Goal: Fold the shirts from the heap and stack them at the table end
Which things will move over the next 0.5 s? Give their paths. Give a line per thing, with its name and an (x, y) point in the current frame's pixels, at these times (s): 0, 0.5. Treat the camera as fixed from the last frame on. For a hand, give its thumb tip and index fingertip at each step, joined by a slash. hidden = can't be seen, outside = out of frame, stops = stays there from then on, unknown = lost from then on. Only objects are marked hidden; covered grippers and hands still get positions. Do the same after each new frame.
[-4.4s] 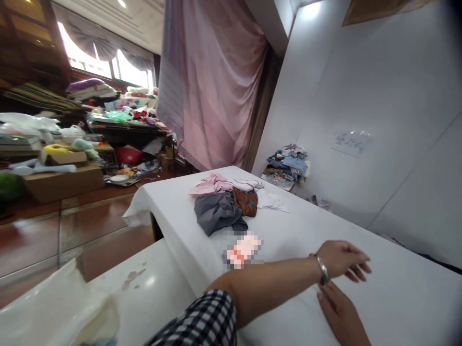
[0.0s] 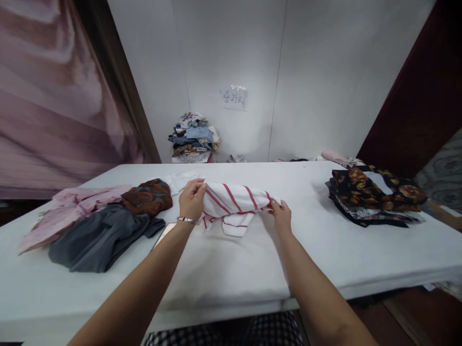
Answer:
white shirt with red stripes: (235, 205) (236, 180)
left hand: (205, 184)/(206, 186) (198, 157)/(201, 158)
right hand: (271, 200)/(272, 203) (285, 157)/(290, 145)

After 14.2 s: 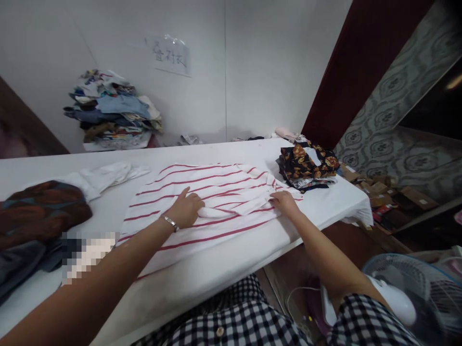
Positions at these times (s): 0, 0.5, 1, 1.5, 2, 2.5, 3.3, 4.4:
white shirt with red stripes: (209, 202) (208, 202) (210, 202) (208, 205) (203, 206) (210, 215) (219, 217) (204, 214)
left hand: (194, 211)/(204, 209) (164, 230)/(173, 232) (139, 238)/(150, 233) (157, 268)/(161, 251) (144, 257)/(154, 251) (155, 232)/(156, 230) (176, 172)/(179, 165) (199, 241)/(210, 239)
right hand: (275, 199)/(268, 198) (285, 207)/(275, 201) (288, 204)/(279, 195) (287, 217)/(279, 207) (283, 210)/(275, 206) (264, 209)/(258, 203) (240, 214)/(236, 203) (234, 184)/(227, 176)

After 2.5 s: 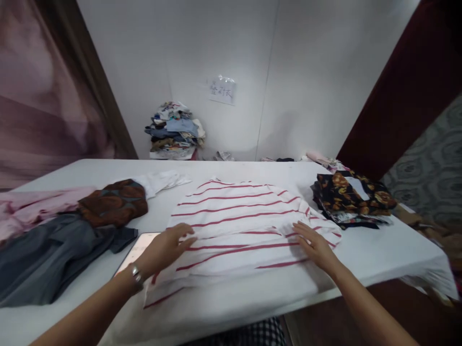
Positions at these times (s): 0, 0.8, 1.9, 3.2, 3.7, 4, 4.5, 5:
white shirt with red stripes: (242, 231) (246, 234) (237, 228) (233, 237) (239, 217) (236, 232) (240, 238) (234, 247)
left hand: (195, 237)/(194, 235) (214, 183)/(216, 177) (232, 256)/(241, 257) (205, 208)/(209, 197) (194, 183)/(197, 181) (190, 210)/(195, 210) (188, 253)/(194, 256) (217, 202)/(228, 207)
right hand: (298, 237)/(291, 228) (269, 236)/(266, 223) (267, 203)/(260, 195) (301, 184)/(298, 185) (308, 145)/(310, 138) (352, 185)/(357, 173) (348, 227)/(358, 211) (257, 205)/(241, 184)

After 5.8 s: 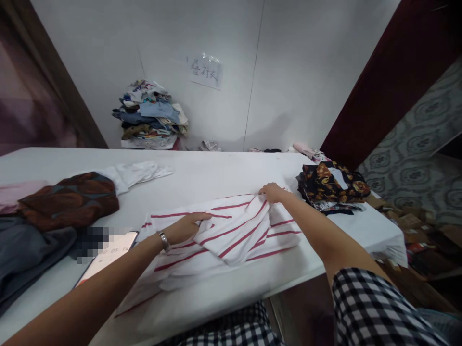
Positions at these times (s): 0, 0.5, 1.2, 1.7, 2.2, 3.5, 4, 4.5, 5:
white shirt with red stripes: (217, 238) (223, 236) (217, 236) (217, 238) (221, 239) (218, 232) stops
left hand: (197, 229)/(215, 219) (195, 229)/(203, 229) (186, 219)/(176, 223) (178, 221)/(182, 220) (172, 209)/(170, 213) (196, 235)/(198, 228) (196, 233)/(195, 222) stops
right hand: (268, 198)/(259, 197) (280, 199)/(273, 200) (283, 201)/(273, 199) (281, 196)/(274, 196) (291, 192)/(284, 192) (295, 197)/(294, 198) (297, 195)/(296, 194) (301, 203)/(304, 206) (300, 202)/(299, 207)

